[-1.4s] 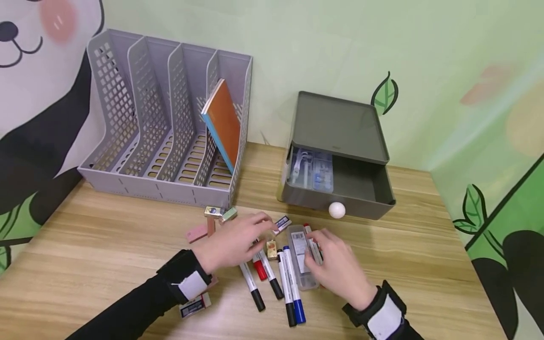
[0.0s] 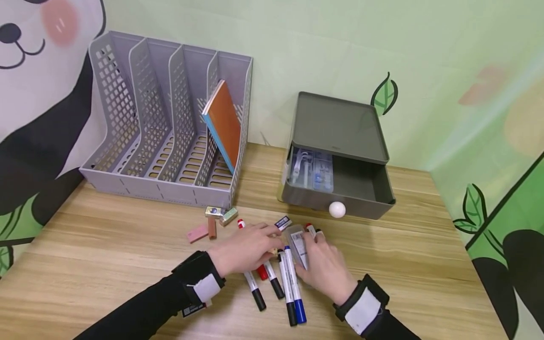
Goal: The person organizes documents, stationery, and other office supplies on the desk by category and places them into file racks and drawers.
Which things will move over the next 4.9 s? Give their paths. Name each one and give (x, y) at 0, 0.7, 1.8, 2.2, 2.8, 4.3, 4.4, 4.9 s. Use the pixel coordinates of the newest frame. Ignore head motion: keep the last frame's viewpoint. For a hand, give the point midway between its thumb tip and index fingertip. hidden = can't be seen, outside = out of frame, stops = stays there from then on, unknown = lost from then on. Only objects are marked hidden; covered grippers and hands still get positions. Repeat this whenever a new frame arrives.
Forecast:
clear plastic case with white label: (300, 253) (300, 240) (290, 240) (290, 239) (308, 234) (355, 176) (352, 175) (343, 174)
left hand: (275, 245) (275, 224) (275, 224) (276, 224) (274, 197) (298, 188) stops
right hand: (295, 244) (299, 236) (288, 238) (291, 236) (306, 231) (347, 176) (346, 176) (331, 173)

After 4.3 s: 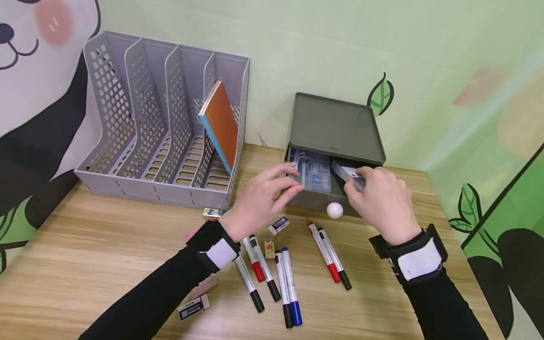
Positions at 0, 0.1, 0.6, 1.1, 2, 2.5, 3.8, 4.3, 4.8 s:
clear plastic case with white label: (352, 177) (349, 175) (341, 175) (341, 175) (341, 176) (341, 176) hidden hidden hidden
dark gray drawer with white knob: (335, 191) (335, 191) (335, 191) (335, 191) (335, 191) (335, 189) (333, 167) stops
left hand: (295, 188) (295, 189) (295, 188) (295, 188) (281, 193) (283, 201) (286, 166) (286, 164) (287, 160)
right hand: (345, 177) (343, 176) (328, 173) (331, 186) (331, 217) (321, 206) (323, 178) (329, 179) (356, 173)

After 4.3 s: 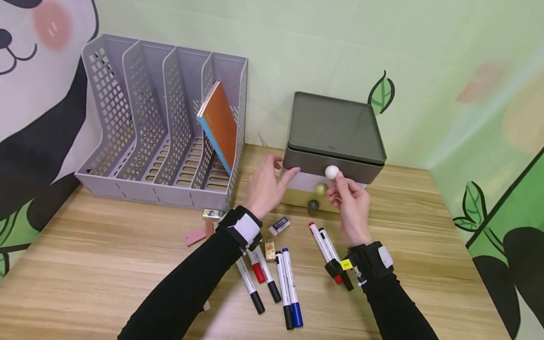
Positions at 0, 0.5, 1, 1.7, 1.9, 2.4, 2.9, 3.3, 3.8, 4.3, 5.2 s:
white drawer with yellow knob: (325, 184) (325, 184) (325, 184) (325, 184) (325, 184) (325, 184) (325, 184) (325, 184) (321, 187) (322, 196) (324, 205)
left hand: (286, 164) (287, 160) (287, 160) (287, 162) (287, 162) (281, 178) (279, 151) (289, 135) stops
right hand: (329, 179) (357, 172) (356, 173) (356, 174) (355, 174) (349, 193) (321, 188) (316, 192) (311, 191) (312, 208) (314, 225)

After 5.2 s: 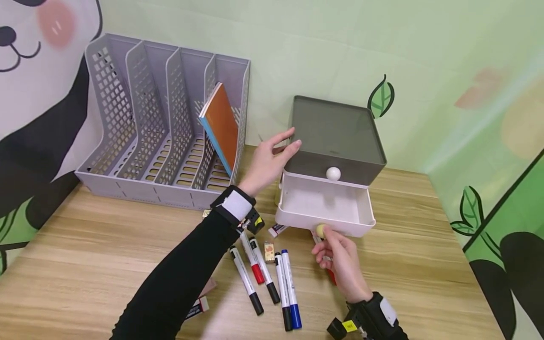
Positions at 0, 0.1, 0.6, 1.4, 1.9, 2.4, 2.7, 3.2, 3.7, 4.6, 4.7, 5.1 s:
black-capped marker: (246, 281) (246, 281) (246, 281) (247, 282) (245, 282) (248, 273) (259, 266) (265, 263) (279, 255) (312, 208) (315, 208) (312, 201)
left hand: (293, 138) (292, 138) (269, 185) (238, 256) (235, 257) (233, 257) (240, 256) (253, 249) (256, 219) (282, 204) stops
right hand: (314, 227) (314, 227) (300, 249) (268, 252) (265, 256) (266, 256) (259, 258) (260, 257) (274, 250) (306, 206) (306, 202) (304, 195)

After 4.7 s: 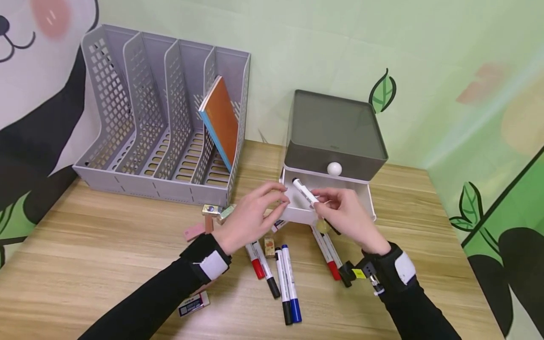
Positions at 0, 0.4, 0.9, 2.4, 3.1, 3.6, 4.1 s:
black-capped marker: (315, 204) (312, 197) (296, 191) (286, 187) stops
red-capped marker: (253, 254) (253, 254) (253, 254) (253, 254) (249, 253) (242, 260) (242, 262)
left hand: (284, 201) (283, 203) (282, 203) (247, 218) (240, 233) (231, 235) (230, 243)
right hand: (307, 198) (304, 191) (292, 187) (287, 225) (277, 245) stops

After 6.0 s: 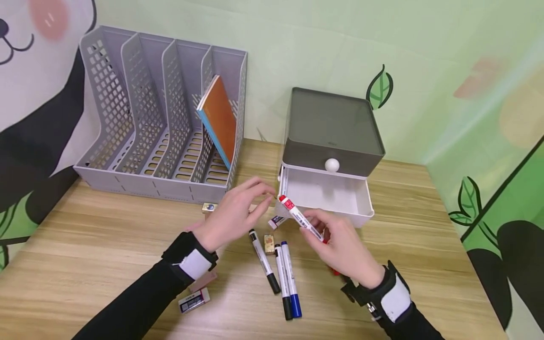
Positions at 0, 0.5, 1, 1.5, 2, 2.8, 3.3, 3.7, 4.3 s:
red-capped marker: (302, 219) (317, 195) (309, 191) (302, 188) (290, 185) stops
left hand: (272, 196) (283, 201) (283, 202) (283, 202) (283, 202) (262, 211) (256, 235) (256, 240) (245, 247)
right hand: (295, 221) (313, 196) (303, 189) (297, 183) (289, 185) (299, 199) (282, 239) (283, 243) (283, 244)

